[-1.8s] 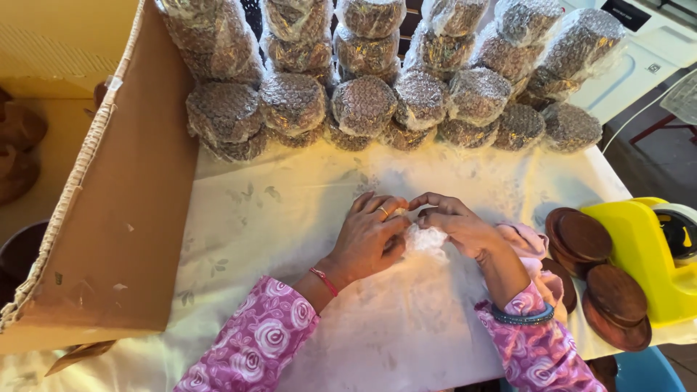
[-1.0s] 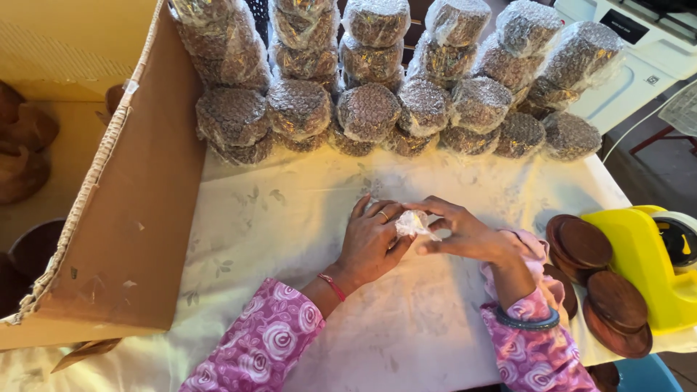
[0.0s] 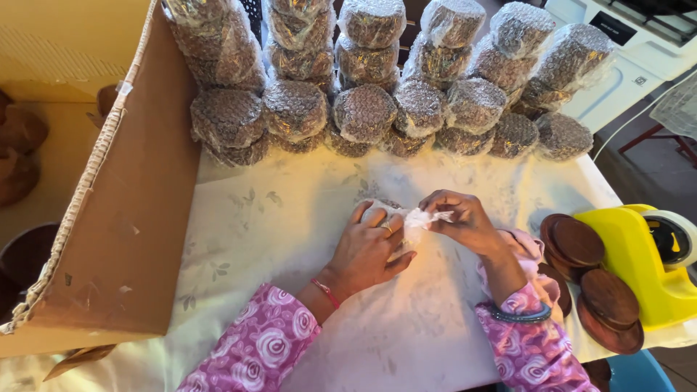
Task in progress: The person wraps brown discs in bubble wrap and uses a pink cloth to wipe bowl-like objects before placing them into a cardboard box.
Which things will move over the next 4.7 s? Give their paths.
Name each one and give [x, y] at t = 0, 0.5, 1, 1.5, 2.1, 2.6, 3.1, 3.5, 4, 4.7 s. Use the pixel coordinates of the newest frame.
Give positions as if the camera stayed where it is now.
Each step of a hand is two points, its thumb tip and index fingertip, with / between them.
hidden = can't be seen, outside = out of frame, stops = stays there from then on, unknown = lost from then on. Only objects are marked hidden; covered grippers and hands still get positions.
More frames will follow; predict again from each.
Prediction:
bubble-wrapped bundle of brown discs: [396, 222] [390, 224] [391, 220] [395, 223] [390, 227] [390, 228] [384, 228] [393, 236] [393, 250] [391, 229]
left hand: [413, 255]/[398, 237] [400, 245]/[397, 220] [397, 236]/[392, 227] [396, 234]/[389, 232] [395, 231]/[390, 224] [391, 227]/[384, 219] [380, 221]/[380, 198] [384, 229]/[391, 211] [389, 238]/[403, 217] [381, 223]/[388, 205]
right hand: [427, 227]/[429, 215] [405, 216]/[402, 202] [396, 216]/[397, 190] [405, 210]/[402, 217] [395, 206]/[389, 195] [397, 212]/[395, 210] [395, 206]/[387, 204] [423, 188]/[397, 187] [392, 204]/[379, 202] [422, 193]/[405, 204]

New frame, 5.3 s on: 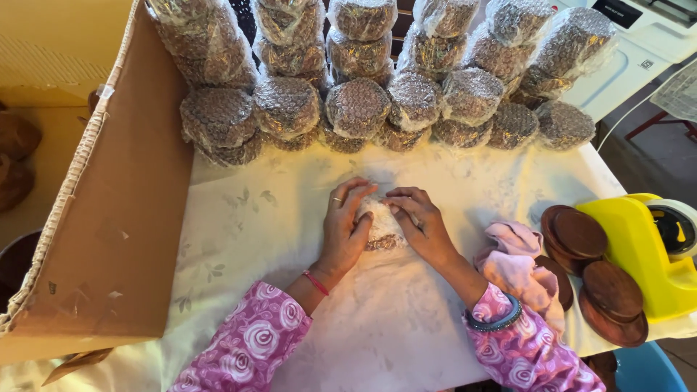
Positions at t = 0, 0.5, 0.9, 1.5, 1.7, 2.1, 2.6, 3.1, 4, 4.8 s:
bubble-wrapped bundle of brown discs: [380, 224] [385, 228] [382, 235] [379, 236] [379, 236] [380, 238] [376, 238] [377, 238] [382, 238] [385, 238]
left hand: [369, 216]/[375, 186] [372, 218]/[373, 204] [368, 215]/[370, 206] [366, 211]/[365, 206] [364, 214]/[365, 210] [362, 214]/[361, 209] [360, 216]/[365, 213] [362, 216]/[364, 212] [367, 218]/[368, 217] [368, 218]/[372, 216]
right hand: [395, 209]/[386, 202] [390, 210]/[393, 210] [385, 210]/[381, 198] [383, 214]/[380, 211] [382, 213]/[380, 210] [382, 214]/[379, 211] [380, 216]/[378, 213] [382, 214]/[380, 211] [511, 287]/[512, 280] outside

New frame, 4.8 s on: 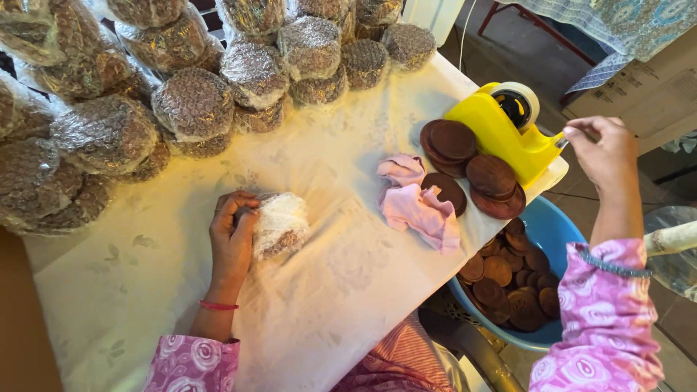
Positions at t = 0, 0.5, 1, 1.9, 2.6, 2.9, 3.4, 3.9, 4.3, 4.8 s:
strip of clear tape: [558, 136] [549, 137] [572, 144] [538, 157] [257, 190] [254, 197] [252, 208] [257, 205] [256, 206] [273, 203]
left hand: [252, 213]/[256, 209] [249, 214]/[254, 209] [249, 214]/[252, 209] [256, 210]/[254, 203] [255, 211]/[224, 178] [257, 212]/[226, 179] [259, 210]/[242, 207] stops
right hand: [568, 132]/[573, 129] [547, 127]/[546, 131] [580, 139]/[577, 146] [537, 160]/[538, 164] [262, 186]/[268, 188] [259, 194]/[265, 191] [260, 198]/[265, 193] [265, 201]/[263, 187] [262, 203]/[264, 189] [287, 203]/[311, 186]

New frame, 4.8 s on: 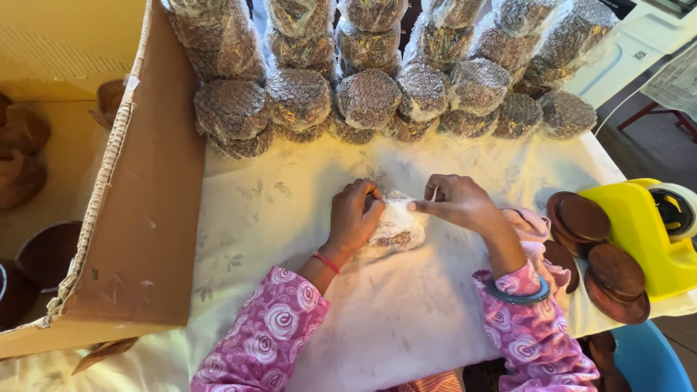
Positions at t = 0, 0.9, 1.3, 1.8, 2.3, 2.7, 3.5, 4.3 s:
bubble-wrapped bundle of brown discs: [396, 222] [397, 218] [392, 211] [384, 183] [371, 194] [371, 196] [373, 202] [386, 191]
left hand: [379, 201]/[375, 198] [372, 183]/[368, 185] [367, 178]/[360, 196] [344, 171]/[352, 164] [352, 172]/[361, 165] [354, 179]/[359, 165] [341, 168]/[360, 160] [357, 176]/[359, 163]
right hand: [411, 207]/[433, 202] [424, 192]/[429, 194] [408, 210]/[415, 211] [392, 211]/[406, 171] [385, 225]/[386, 202] [380, 228]/[387, 178] [378, 241]/[385, 172] [376, 218]/[406, 174]

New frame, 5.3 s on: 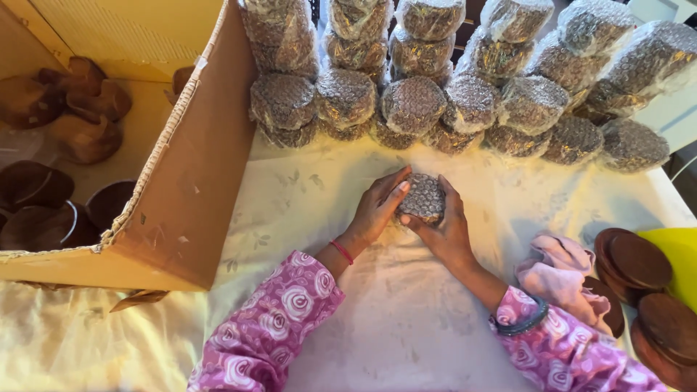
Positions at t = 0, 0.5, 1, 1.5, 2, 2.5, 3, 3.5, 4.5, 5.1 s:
bubble-wrapped bundle of brown discs: [420, 199] [422, 199] [429, 202] [443, 197] [514, 156] [605, 121] [592, 114] [587, 112] [590, 122] [590, 122]
pink cloth: [559, 277] [559, 277] [559, 277] [559, 277] [559, 277] [559, 277] [559, 277] [559, 277] [497, 250] [440, 245]
left hand: [403, 185]/[408, 168] [394, 182]/[406, 170] [400, 192]/[407, 173] [393, 188]/[398, 166] [403, 200]/[405, 182] [411, 216]/[413, 194] [412, 218]/[414, 200] [410, 217]/[413, 199] [407, 215]/[410, 197] [409, 222]/[413, 200]
right hand: [402, 219]/[445, 177] [408, 227]/[439, 174] [406, 228]/[442, 175] [412, 223]/[445, 177] [479, 174]/[529, 143] [589, 111]/[636, 110] [575, 102]/[626, 105] [594, 113]/[629, 112] [488, 207]/[494, 181] [418, 207]/[425, 188]

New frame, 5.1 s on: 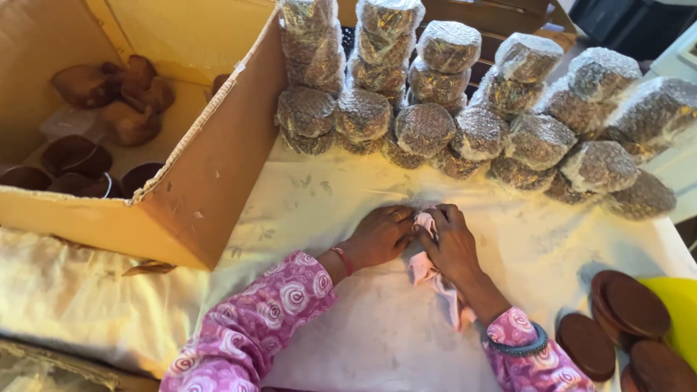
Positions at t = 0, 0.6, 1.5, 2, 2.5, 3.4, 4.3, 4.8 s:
dark wooden bowl: [142, 179] [142, 179] [142, 179] [147, 179] [138, 185] [159, 156] [143, 59] outside
left hand: [408, 242]/[414, 222] [204, 119]/[197, 80] [136, 164]/[132, 137] [150, 191]/[125, 187] [163, 175]/[144, 175] [172, 156]/[169, 141] [136, 26]/[124, 24] outside
right hand: [417, 229]/[427, 212] [418, 231]/[427, 215] [418, 236]/[425, 219] [418, 235]/[425, 218] [420, 235]/[427, 218] [415, 239]/[426, 209] [432, 296]/[412, 237] [438, 261]/[425, 236]

